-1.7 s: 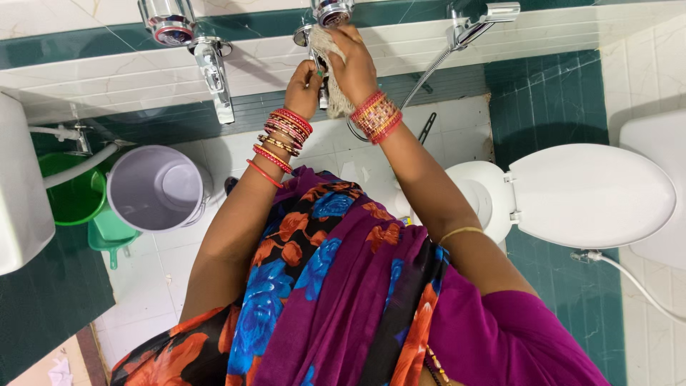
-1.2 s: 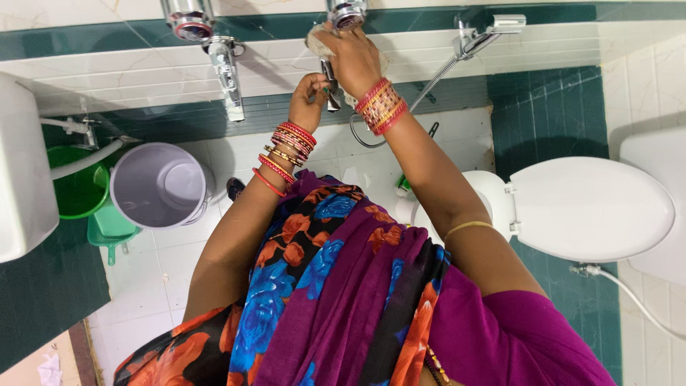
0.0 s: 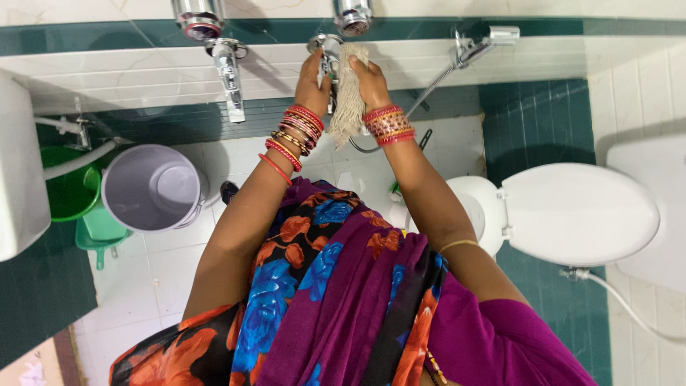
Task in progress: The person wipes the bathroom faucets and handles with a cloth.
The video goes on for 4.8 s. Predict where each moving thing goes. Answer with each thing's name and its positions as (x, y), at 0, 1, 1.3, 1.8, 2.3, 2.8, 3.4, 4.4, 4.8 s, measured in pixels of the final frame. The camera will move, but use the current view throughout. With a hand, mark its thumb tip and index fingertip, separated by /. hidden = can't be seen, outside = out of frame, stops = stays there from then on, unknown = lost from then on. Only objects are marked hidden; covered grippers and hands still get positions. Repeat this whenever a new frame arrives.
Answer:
beige mesh cleaning cloth: (349, 92) (343, 100) (350, 95) (336, 80) (337, 100) (336, 99) (336, 106) (341, 104) (333, 100)
left hand: (326, 77)/(319, 49) (325, 76)/(315, 45) (325, 77)/(315, 45) (327, 79)/(317, 50) (319, 85)/(315, 64) (321, 100)/(318, 80) stops
right hand: (352, 59)/(341, 63) (348, 69)/(336, 72) (344, 76)/(346, 68) (338, 77)/(323, 51) (343, 87)/(336, 61) (335, 84)/(330, 65) (337, 87)/(334, 74) (337, 79)/(339, 72) (329, 76)/(341, 61)

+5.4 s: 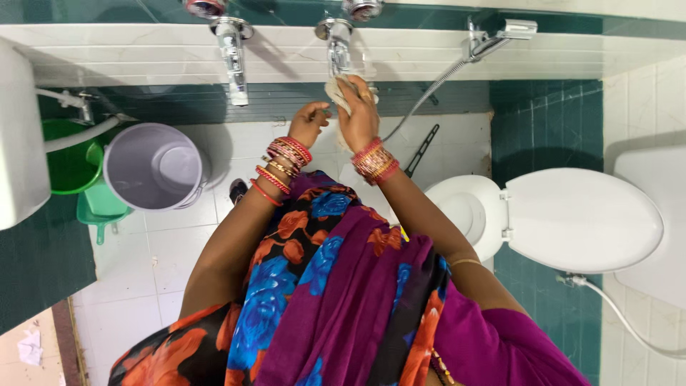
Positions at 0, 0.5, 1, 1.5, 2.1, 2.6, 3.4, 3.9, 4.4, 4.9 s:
beige mesh cleaning cloth: (341, 102) (356, 115) (299, 57) (311, 71) (295, 44) (319, 105) (307, 94) (306, 93) (304, 96) (301, 106)
left hand: (322, 114)/(327, 106) (301, 111)/(307, 103) (274, 109)/(278, 102) (274, 103)/(279, 98) (282, 99)/(285, 93) (284, 86)/(284, 75) (294, 91)/(295, 80) stops
right hand: (341, 107)/(340, 81) (360, 113)/(361, 95) (303, 47)/(291, 22) (314, 51)/(301, 26) (299, 34)/(288, 5) (318, 82)/(318, 65) (308, 71)/(303, 51) (303, 69)/(302, 57) (304, 74)/(306, 59) (308, 93)/(304, 75)

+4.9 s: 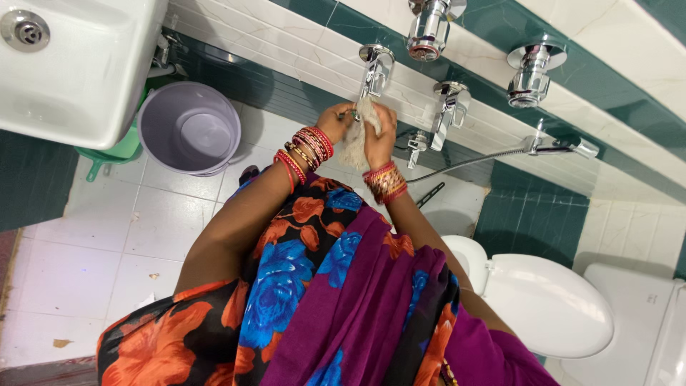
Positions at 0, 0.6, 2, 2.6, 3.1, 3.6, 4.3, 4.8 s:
beige mesh cleaning cloth: (359, 131) (378, 135) (385, 76) (363, 130) (369, 118) (372, 117) (381, 126) (335, 157)
left hand: (353, 115)/(359, 106) (366, 95)/(367, 87) (362, 95)/(365, 91) (368, 109)/(368, 101) (359, 96)/(353, 86) (371, 81)/(366, 69) (380, 95)/(370, 97) (330, 141)/(324, 136)
right hand: (369, 122)/(373, 106) (386, 120)/(388, 103) (391, 71)/(391, 45) (383, 107)/(378, 97) (384, 111)/(389, 112) (390, 102)/(392, 98) (399, 115)/(399, 112) (340, 155)/(341, 143)

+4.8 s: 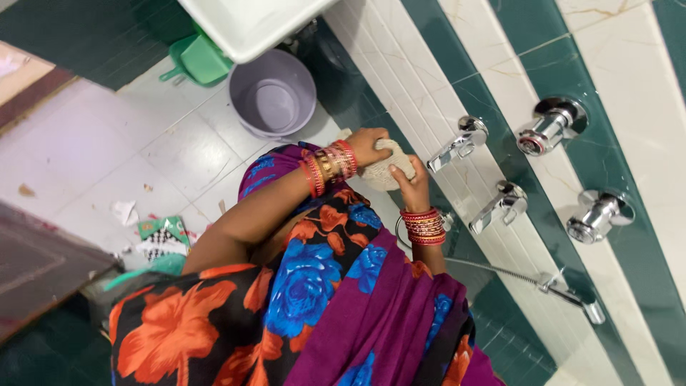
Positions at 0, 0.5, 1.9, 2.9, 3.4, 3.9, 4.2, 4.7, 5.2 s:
beige mesh cleaning cloth: (385, 166) (327, 173) (263, 112) (445, 76) (434, 30) (429, 31) (420, 40) (411, 55) (379, 82)
left hand: (390, 151)/(386, 144) (312, 170)/(313, 158) (241, 74)/(238, 64) (363, 69)/(371, 45) (389, 59)/(393, 35) (389, 56)/(394, 32) (389, 56)/(395, 35) (388, 54)/(394, 32) (385, 48)/(400, 36)
right hand: (392, 167)/(397, 157) (329, 173)/(331, 160) (272, 108)/(266, 81) (460, 58)/(473, 45) (437, 35)/(446, 10) (435, 33)/(444, 7) (430, 37)/(437, 14) (436, 35)/(445, 15) (392, 83)/(406, 62)

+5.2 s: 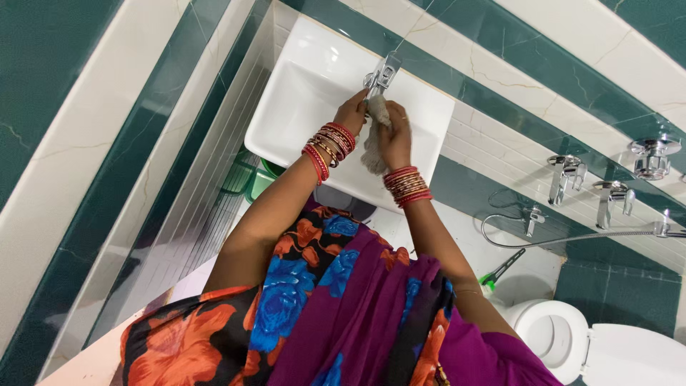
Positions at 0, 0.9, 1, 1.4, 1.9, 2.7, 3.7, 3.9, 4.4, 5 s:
beige mesh cleaning cloth: (376, 129) (371, 128) (370, 132) (395, 95) (385, 110) (391, 93) (383, 94) (390, 79) (372, 92) (384, 80)
right hand: (386, 123)/(386, 103) (379, 122)/(383, 105) (378, 123)/(382, 108) (409, 74)/(403, 66) (398, 72)/(389, 72) (404, 67)/(393, 62) (387, 36)/(373, 51) (409, 32)/(385, 43) (369, 78)/(368, 63) (375, 61)/(373, 50)

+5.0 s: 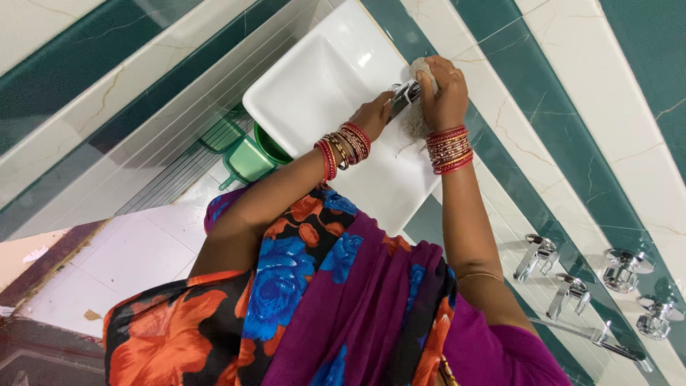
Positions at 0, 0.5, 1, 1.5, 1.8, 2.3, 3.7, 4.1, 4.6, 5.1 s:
beige mesh cleaning cloth: (420, 99) (377, 138) (370, 141) (358, 135) (361, 44) (376, 72) (367, 91) (356, 94) (343, 172) (369, 179)
left hand: (389, 104)/(392, 96) (367, 108)/(371, 107) (375, 121)/(375, 103) (361, 110)/(354, 101) (357, 45)/(355, 29) (390, 86)/(398, 77) (375, 114)/(379, 85) (366, 116)/(366, 95) (355, 145)/(355, 151) (357, 159)/(355, 153)
right hand: (419, 77)/(421, 67) (385, 131)/(389, 114) (382, 127)/(383, 109) (393, 121)/(386, 115) (406, 103)/(415, 82) (405, 103)/(409, 79) (406, 103)/(406, 85) (385, 140)/(384, 128) (366, 162)/(359, 145) (397, 178)/(385, 161)

